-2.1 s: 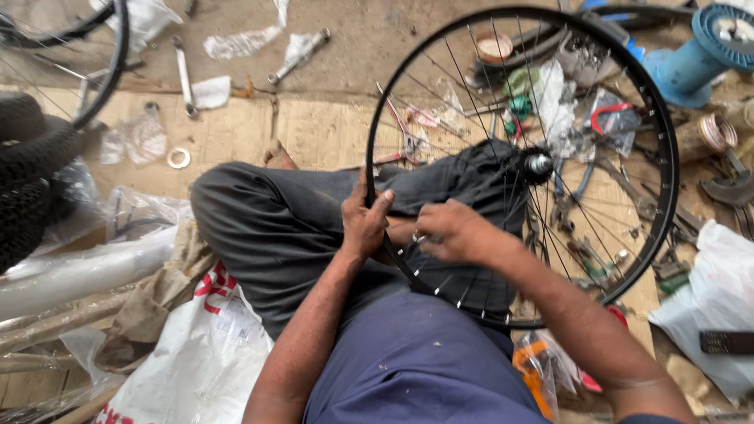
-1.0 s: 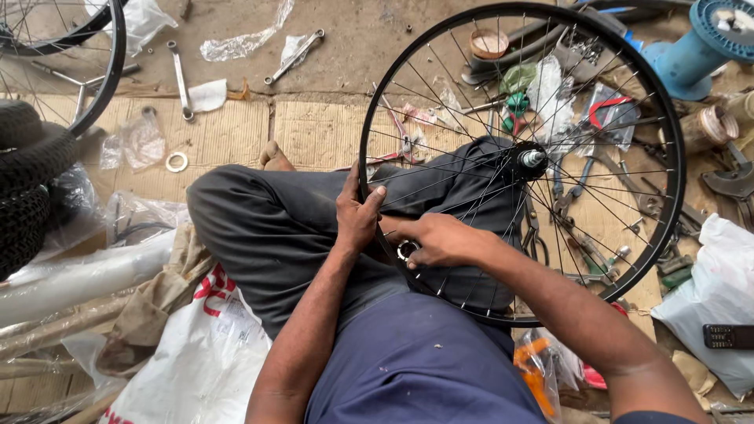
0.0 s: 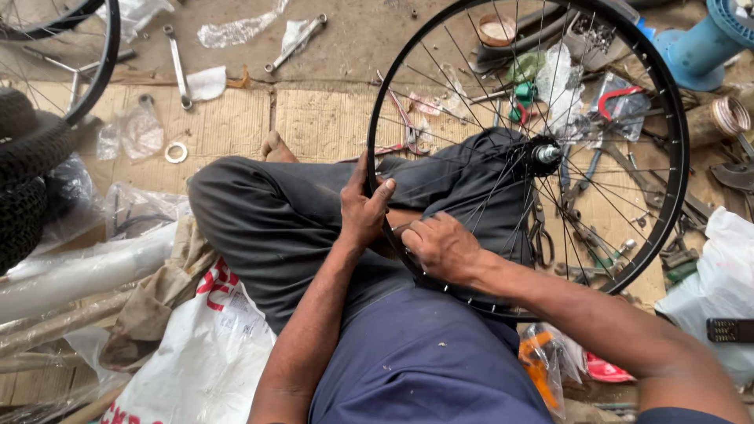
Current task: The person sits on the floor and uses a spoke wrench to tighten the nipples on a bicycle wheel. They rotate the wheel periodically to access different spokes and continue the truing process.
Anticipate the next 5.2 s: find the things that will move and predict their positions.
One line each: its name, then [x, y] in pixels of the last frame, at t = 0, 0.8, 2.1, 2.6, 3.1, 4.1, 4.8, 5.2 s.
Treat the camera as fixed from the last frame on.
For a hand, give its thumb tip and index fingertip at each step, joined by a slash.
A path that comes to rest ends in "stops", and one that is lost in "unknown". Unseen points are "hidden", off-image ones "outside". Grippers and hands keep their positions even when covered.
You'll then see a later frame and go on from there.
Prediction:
round metal spoke wrench: [408, 241] [404, 237] [403, 237] [409, 239] [420, 204] [400, 237] stops
right hand: [411, 244]/[407, 236] [409, 238]/[402, 234] [409, 229]/[394, 216] [414, 256]/[402, 233] [423, 216]/[423, 208] [405, 245]/[400, 229] [406, 249]/[401, 237] [416, 238]/[400, 234]

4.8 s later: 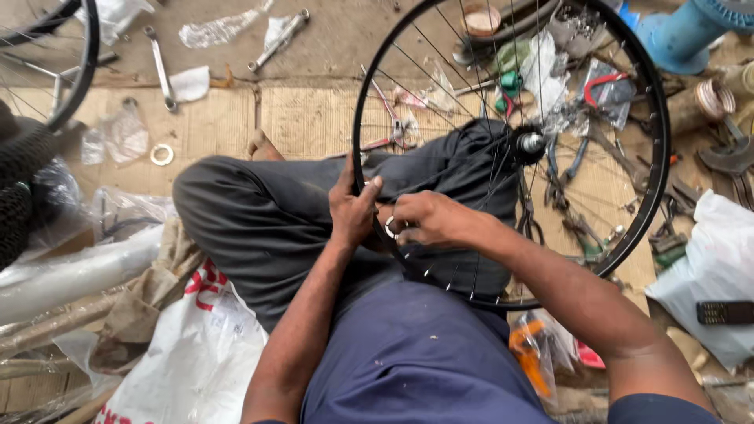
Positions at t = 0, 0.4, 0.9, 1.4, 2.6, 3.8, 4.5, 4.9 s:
right hand: [401, 240]/[395, 228] [410, 229]/[395, 225] [413, 257]/[389, 225] [414, 235]/[404, 230] [404, 226]/[395, 217] [412, 249]/[404, 237] [392, 246]/[393, 240] [402, 229]/[391, 225]

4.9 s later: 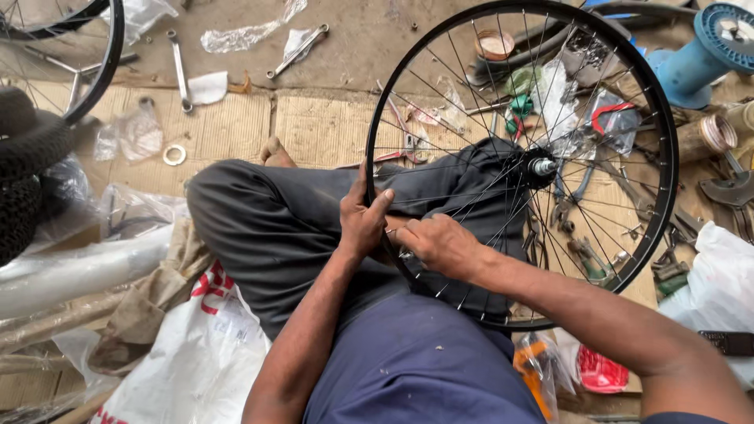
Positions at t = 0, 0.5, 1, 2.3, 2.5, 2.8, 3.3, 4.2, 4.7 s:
round metal spoke wrench: [395, 237] [408, 250] [408, 245] [411, 247] [411, 248] [415, 249] [409, 247] [416, 252] [420, 255]
right hand: [409, 242]/[398, 237] [418, 261]/[407, 240] [414, 248]/[407, 236] [402, 248]/[403, 240] [415, 246]/[403, 236] [415, 265]/[396, 247] [420, 256]/[417, 249] [421, 258]/[418, 244] [426, 256]/[419, 247]

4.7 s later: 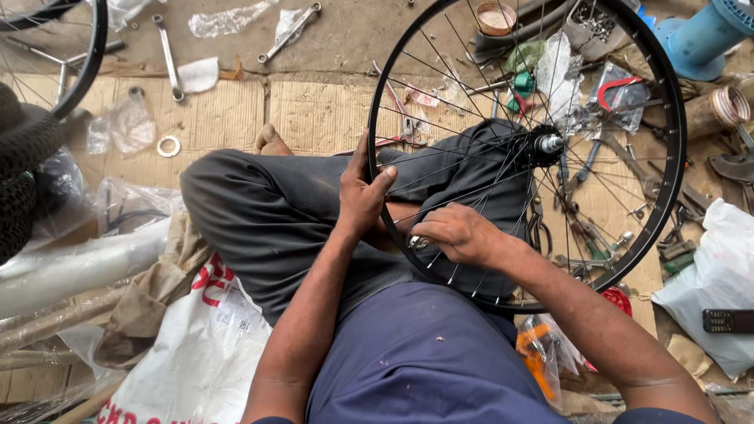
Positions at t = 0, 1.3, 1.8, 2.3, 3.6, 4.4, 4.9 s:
round metal spoke wrench: [418, 241] [414, 238] [409, 235] [415, 241] [421, 237] [407, 226] [403, 231]
right hand: [425, 242]/[417, 233] [411, 241]/[408, 228] [421, 250]/[416, 240] [423, 256]/[404, 228] [428, 253]/[421, 227] [415, 241]/[407, 230] [410, 244]/[394, 220]

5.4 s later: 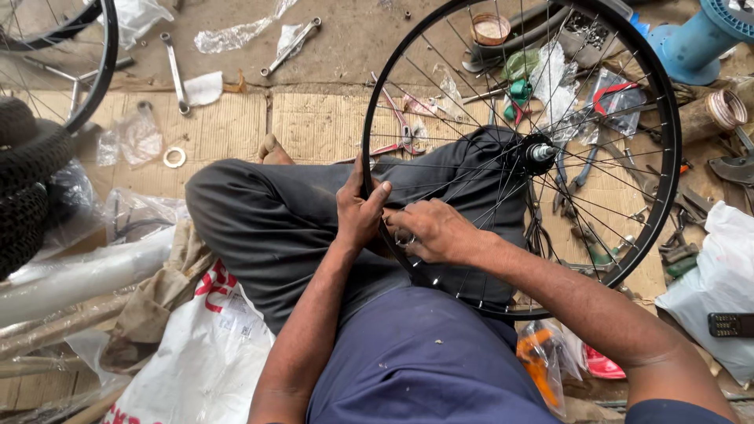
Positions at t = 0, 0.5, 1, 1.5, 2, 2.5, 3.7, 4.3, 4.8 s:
round metal spoke wrench: [403, 236] [403, 238] [409, 245] [415, 252] [419, 254] [429, 248] [414, 239] [410, 243] [412, 232]
right hand: [406, 250]/[385, 217] [411, 251]/[406, 240] [404, 247]/[407, 243] [421, 267]/[404, 245] [434, 267]/[411, 252] [433, 259]/[427, 251] [420, 255]/[414, 239] [417, 240]/[409, 229] [413, 245]/[417, 239]

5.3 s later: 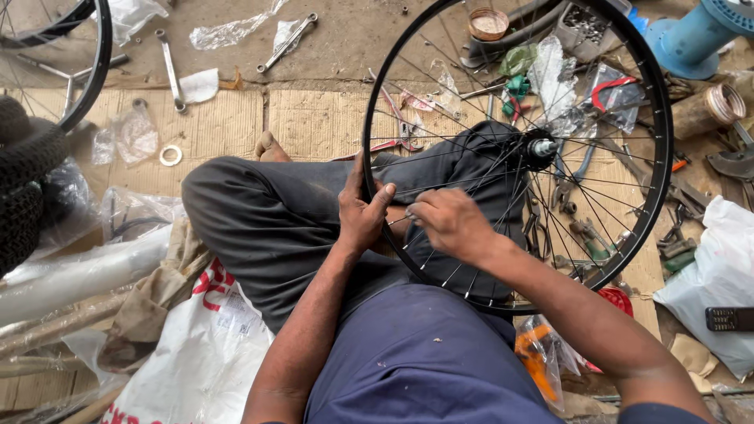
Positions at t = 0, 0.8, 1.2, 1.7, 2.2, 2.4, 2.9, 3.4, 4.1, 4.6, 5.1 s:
round metal spoke wrench: [413, 214] [409, 233] [402, 239] [412, 238] [415, 241] [427, 211] [410, 240] [414, 243] stops
right hand: [419, 220]/[413, 210] [412, 247]/[385, 210] [403, 233]/[403, 233] [419, 257]/[402, 231] [419, 249]/[417, 241] [436, 222]/[431, 215] [420, 239]/[414, 234] [421, 259]/[400, 233] [425, 260]/[402, 228] [422, 253]/[415, 243] [418, 251]/[413, 249]

